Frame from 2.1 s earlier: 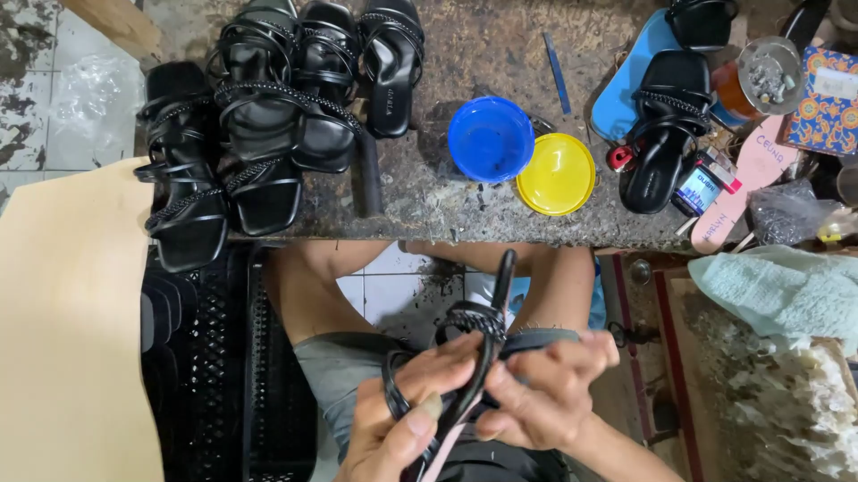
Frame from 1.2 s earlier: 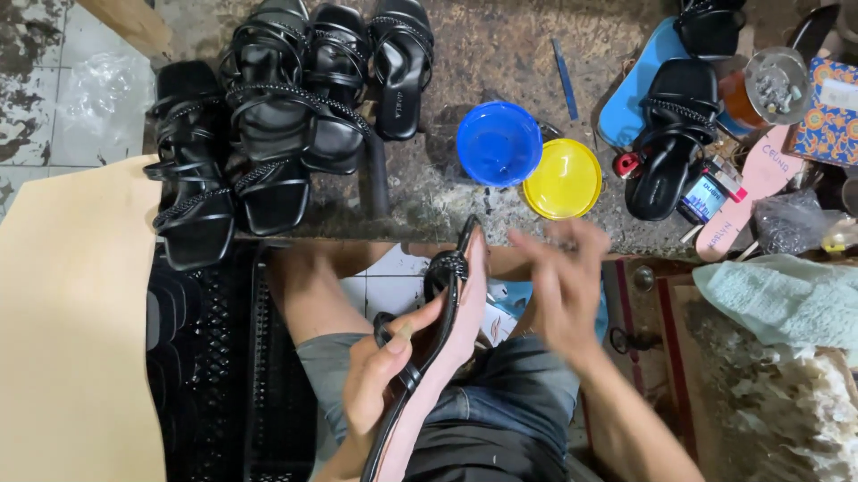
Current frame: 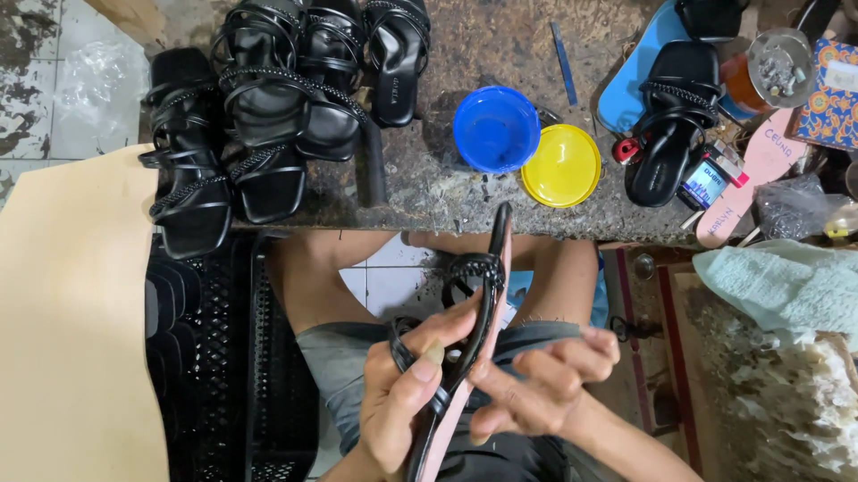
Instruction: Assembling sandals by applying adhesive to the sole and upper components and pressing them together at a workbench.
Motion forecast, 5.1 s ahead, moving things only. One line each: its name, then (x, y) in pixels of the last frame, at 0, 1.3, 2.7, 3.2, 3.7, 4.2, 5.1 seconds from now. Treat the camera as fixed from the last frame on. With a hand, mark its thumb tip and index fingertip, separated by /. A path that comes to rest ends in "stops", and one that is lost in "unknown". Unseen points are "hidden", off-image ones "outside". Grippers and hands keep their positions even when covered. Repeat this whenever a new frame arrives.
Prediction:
black strappy sandal with pink underside: (469, 351) (472, 335) (468, 320) (476, 317) (478, 314) (477, 311) (426, 264)
left hand: (429, 366)/(472, 320) (436, 357)/(473, 309) (434, 327)/(470, 278) (445, 331)/(478, 286) (443, 330)/(481, 284) (450, 323)/(486, 280) (388, 263)/(413, 234)
right hand: (476, 433)/(475, 361) (484, 443)/(464, 379) (481, 466)/(455, 399) (494, 479)/(455, 425) (491, 438)/(466, 385) (492, 450)/(470, 381) (483, 185)/(490, 149)

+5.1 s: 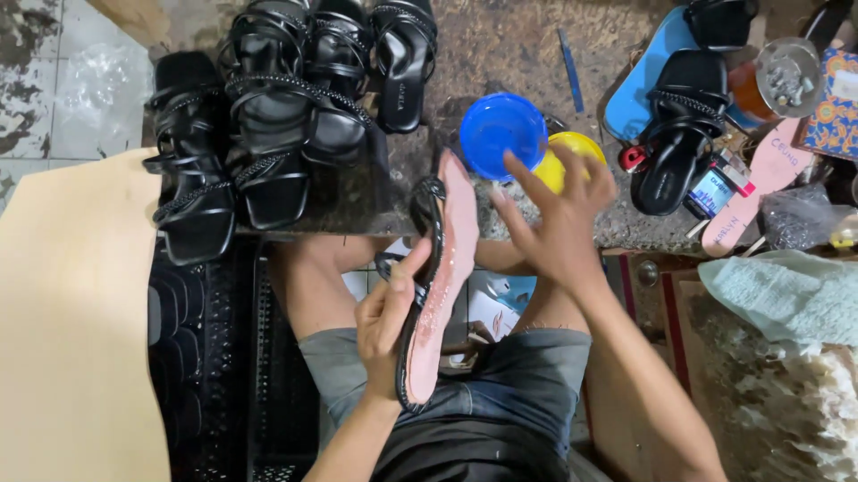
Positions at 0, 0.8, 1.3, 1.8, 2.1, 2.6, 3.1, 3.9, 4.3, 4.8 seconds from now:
black strappy sandal with pink underside: (437, 278) (466, 274) (483, 288) (491, 295) (494, 301) (499, 311) (488, 316) (459, 298) (444, 297) (437, 299)
left hand: (400, 278)/(424, 247) (419, 285)/(429, 223) (440, 298)/(446, 235) (451, 290)/(459, 232) (453, 280)/(469, 234) (456, 277)/(476, 244) (453, 259)/(476, 219) (428, 264)/(456, 245) (330, 300)/(381, 284) (438, 310)/(416, 293)
right hand: (494, 197)/(501, 161) (471, 454)/(440, 386) (490, 454)/(457, 383) outside/(458, 401) (480, 474)/(456, 405) (461, 469)/(451, 386) (473, 472)/(453, 395) (509, 364)/(525, 319) (537, 294)/(586, 214) (488, 172)/(503, 139)

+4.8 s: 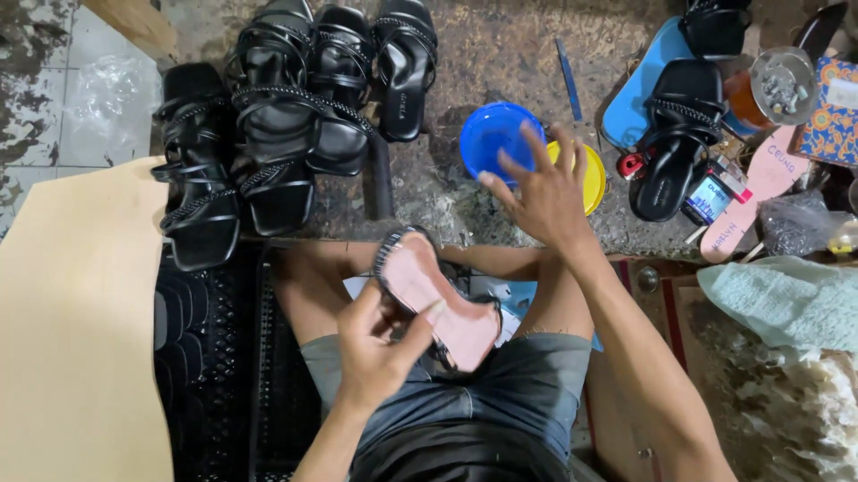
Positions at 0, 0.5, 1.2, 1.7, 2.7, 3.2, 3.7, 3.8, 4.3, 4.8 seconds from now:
black strappy sandal with pink underside: (437, 301) (473, 350) (489, 391) (491, 407) (458, 395) (442, 377) (466, 417) (467, 421) (472, 430) (465, 417)
left hand: (437, 312)/(416, 296) (471, 368)/(447, 289) (504, 415)/(493, 338) (493, 415)/(489, 349) (465, 388)/(471, 297) (448, 367)/(442, 287) (477, 418)/(492, 334) (475, 430)/(492, 347) (475, 436)/(502, 350) (472, 406)/(475, 360)
right hand: (488, 177)/(502, 145) (559, 346)/(515, 293) (517, 439)/(498, 361) (536, 413)/(517, 341) (504, 351)/(494, 303) (507, 179)/(513, 171) (523, 418)/(499, 345) (532, 430)/(507, 350) (525, 461)/(504, 378) (530, 345)/(548, 269)

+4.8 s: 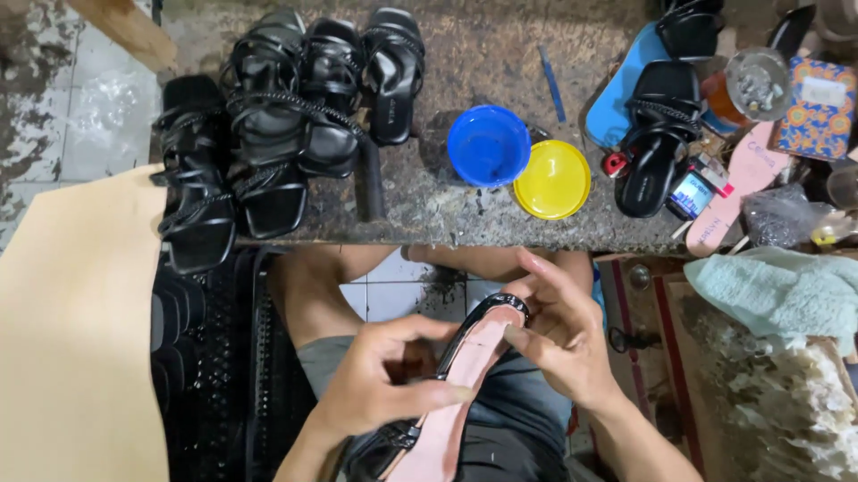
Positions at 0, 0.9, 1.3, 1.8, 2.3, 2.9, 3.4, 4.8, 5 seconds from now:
black strappy sandal with pink underside: (446, 399) (469, 392) (473, 390) (472, 385) (448, 371) (416, 356) (464, 383) (451, 370) (458, 355)
left hand: (453, 387)/(456, 344) (451, 389)/(420, 419) (453, 399)/(420, 429) (451, 397)/(424, 424) (438, 363)/(410, 392) (393, 328)/(378, 369) (436, 378)/(410, 415) (402, 323)/(406, 331) (397, 347)/(423, 339)
right hand: (509, 329)/(524, 256) (514, 386)/(525, 300) (511, 447)/(499, 368) (501, 438)/(519, 388) (523, 324)/(549, 278) (506, 208)/(489, 210) (503, 436)/(487, 359) (534, 303)/(557, 216) (533, 282)/(562, 203)

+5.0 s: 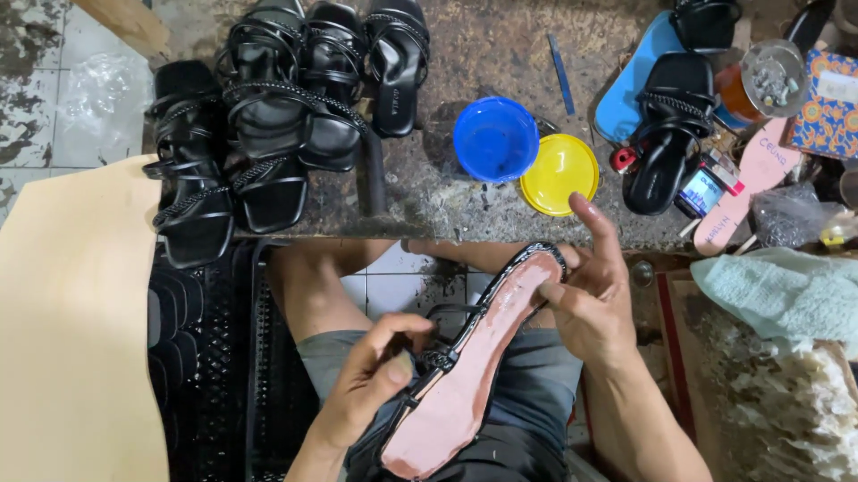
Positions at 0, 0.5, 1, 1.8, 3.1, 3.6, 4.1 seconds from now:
black strappy sandal with pink underside: (466, 361) (405, 318) (436, 345) (479, 369) (494, 366) (494, 363) (421, 345)
left hand: (404, 355)/(430, 344) (362, 325)/(365, 348) (396, 371)/(405, 390) (448, 420)/(430, 441) (469, 411)/(446, 438) (462, 405)/(443, 433) (382, 345)/(391, 369)
right hand: (545, 287)/(576, 204) (470, 171)/(482, 142) (529, 351)/(497, 306) (520, 452)/(489, 372) (508, 454)/(501, 384) (511, 459)/(496, 397) (503, 267)/(503, 226)

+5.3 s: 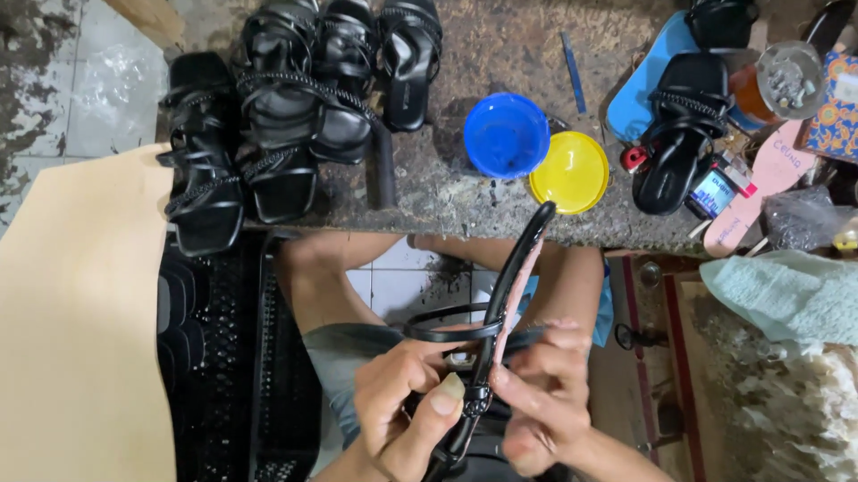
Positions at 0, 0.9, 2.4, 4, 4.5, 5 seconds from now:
black strappy sandal with pink underside: (488, 341) (493, 352) (446, 326) (473, 320) (479, 329) (483, 329)
left hand: (449, 387)/(429, 410) (456, 393)/(437, 415) (421, 326)/(428, 350) (442, 347)/(449, 362) (451, 348)/(454, 365) (455, 338)/(460, 363)
right hand: (530, 444)/(490, 383) (524, 460)/(493, 398) (500, 311)/(506, 286) (494, 424)/(474, 363) (505, 430)/(486, 368) (509, 449)/(496, 375)

